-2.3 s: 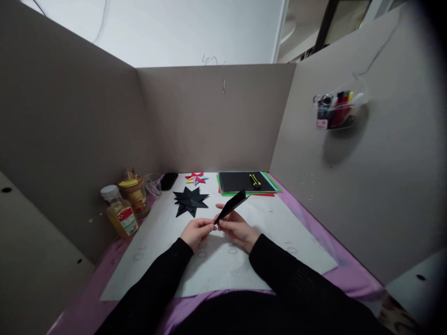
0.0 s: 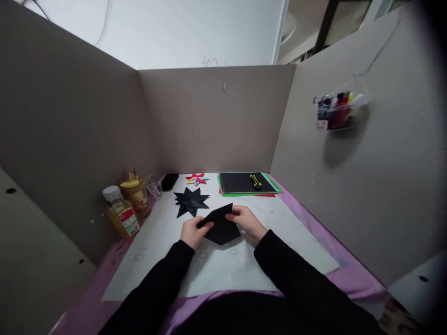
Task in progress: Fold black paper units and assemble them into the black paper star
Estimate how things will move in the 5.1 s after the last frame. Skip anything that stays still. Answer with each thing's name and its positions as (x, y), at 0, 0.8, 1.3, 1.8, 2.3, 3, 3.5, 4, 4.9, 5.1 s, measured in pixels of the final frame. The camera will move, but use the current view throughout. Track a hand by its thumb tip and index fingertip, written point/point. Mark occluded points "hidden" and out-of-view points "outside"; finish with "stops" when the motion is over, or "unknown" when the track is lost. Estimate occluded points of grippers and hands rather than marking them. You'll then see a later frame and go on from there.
folded black paper unit: (221, 224) (224, 211) (222, 208) (220, 201) (221, 199) (231, 197) (222, 201) (224, 205) (226, 199) (222, 202)
left hand: (211, 222)/(208, 225) (203, 215)/(205, 210) (205, 220)/(205, 215) (203, 215)/(197, 217) (212, 221)/(209, 220) (217, 226)/(213, 220) (217, 226)/(210, 233) (218, 229)/(211, 235) (213, 219)/(214, 222) (214, 218)/(215, 220)
right hand: (226, 215)/(224, 211) (235, 208)/(235, 207) (233, 214)/(230, 211) (230, 209)/(234, 210) (214, 221)/(217, 218) (220, 214)/(224, 218) (216, 219)/(222, 225) (242, 197)/(246, 202) (225, 211)/(229, 214) (222, 215)/(223, 217)

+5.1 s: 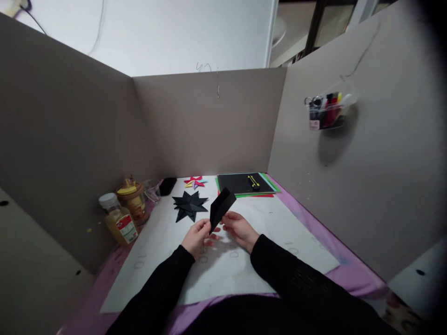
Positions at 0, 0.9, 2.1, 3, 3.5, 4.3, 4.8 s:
folded black paper unit: (221, 205) (206, 206) (213, 231) (211, 226) (214, 230) stops
left hand: (213, 222)/(215, 223) (206, 221)/(201, 217) (221, 266)/(225, 258) (223, 258)/(225, 241) (211, 253)/(214, 243) (213, 253)/(218, 248) (219, 263)/(221, 258)
right hand: (221, 218)/(222, 220) (225, 219)/(224, 204) (231, 234)/(225, 232) (227, 226)/(222, 209) (226, 238)/(223, 238) (233, 241)/(226, 236) (229, 232)/(227, 234)

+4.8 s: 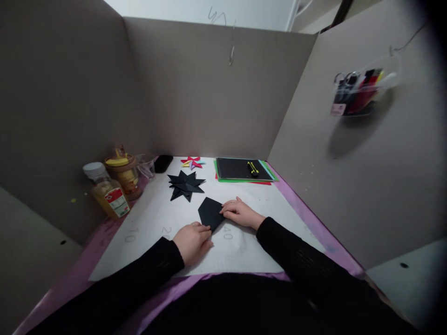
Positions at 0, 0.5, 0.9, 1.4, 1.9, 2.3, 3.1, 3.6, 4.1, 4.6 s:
left hand: (213, 242)/(214, 238) (210, 231)/(219, 221) (213, 231)/(220, 223) (213, 231)/(219, 223) (210, 231)/(214, 220) (208, 228)/(212, 225) (207, 245)/(214, 239) (211, 243)/(214, 243) (211, 233)/(215, 232) (203, 232)/(214, 230)
right hand: (224, 214)/(222, 216) (218, 210)/(220, 211) (214, 209)/(216, 209) (211, 209)/(212, 211) (223, 218)/(217, 212) (215, 233)/(217, 238) (226, 226)/(224, 228) (224, 213)/(225, 217) (223, 225)/(222, 226) (217, 224)/(216, 227)

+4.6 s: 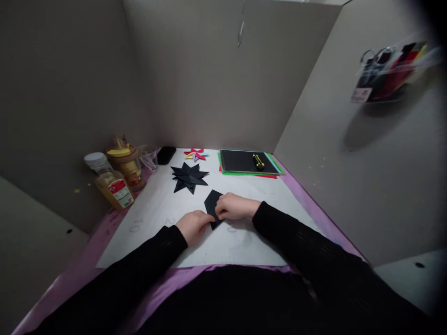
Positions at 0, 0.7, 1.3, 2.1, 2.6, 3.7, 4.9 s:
left hand: (206, 224)/(217, 223) (209, 230)/(221, 226) (207, 230)/(221, 222) (212, 226)/(221, 219) (217, 223)/(219, 222) (210, 222)/(220, 223) (212, 217)/(218, 215)
right hand: (220, 217)/(220, 220) (222, 214)/(222, 214) (224, 209)/(226, 209) (224, 209)/(225, 208) (226, 206)/(230, 207) (227, 201)/(232, 204) (230, 223)/(225, 217)

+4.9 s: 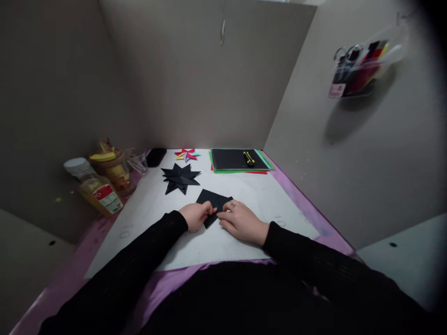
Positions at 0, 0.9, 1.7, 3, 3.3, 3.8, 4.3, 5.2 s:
folded black paper unit: (213, 204) (214, 206) (215, 204) (215, 181) (211, 173) (214, 175) (204, 185) (207, 201)
left hand: (205, 217)/(211, 215) (205, 217)/(210, 215) (204, 218)/(210, 215) (204, 197)/(202, 196) (202, 192)/(199, 192) (213, 203)/(208, 202) (209, 201)/(204, 203) (207, 225)/(215, 223)
right hand: (222, 222)/(217, 217) (213, 245)/(206, 241) (217, 235)/(211, 237) (227, 191)/(229, 183) (212, 192)/(214, 191) (216, 189)/(221, 196) (214, 201)/(213, 196) (210, 212)/(211, 214)

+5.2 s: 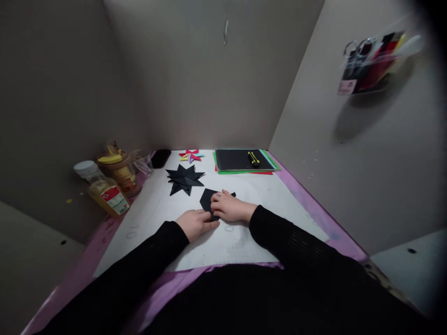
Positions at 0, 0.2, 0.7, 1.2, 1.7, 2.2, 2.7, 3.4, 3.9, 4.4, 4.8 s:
right hand: (215, 213)/(215, 214) (216, 210)/(218, 211) (217, 205)/(217, 206) (217, 206)/(216, 207) (216, 206)/(215, 208) (216, 206)/(215, 208) (216, 206)/(214, 207) (216, 206)/(215, 207) (216, 195)/(217, 195) stops

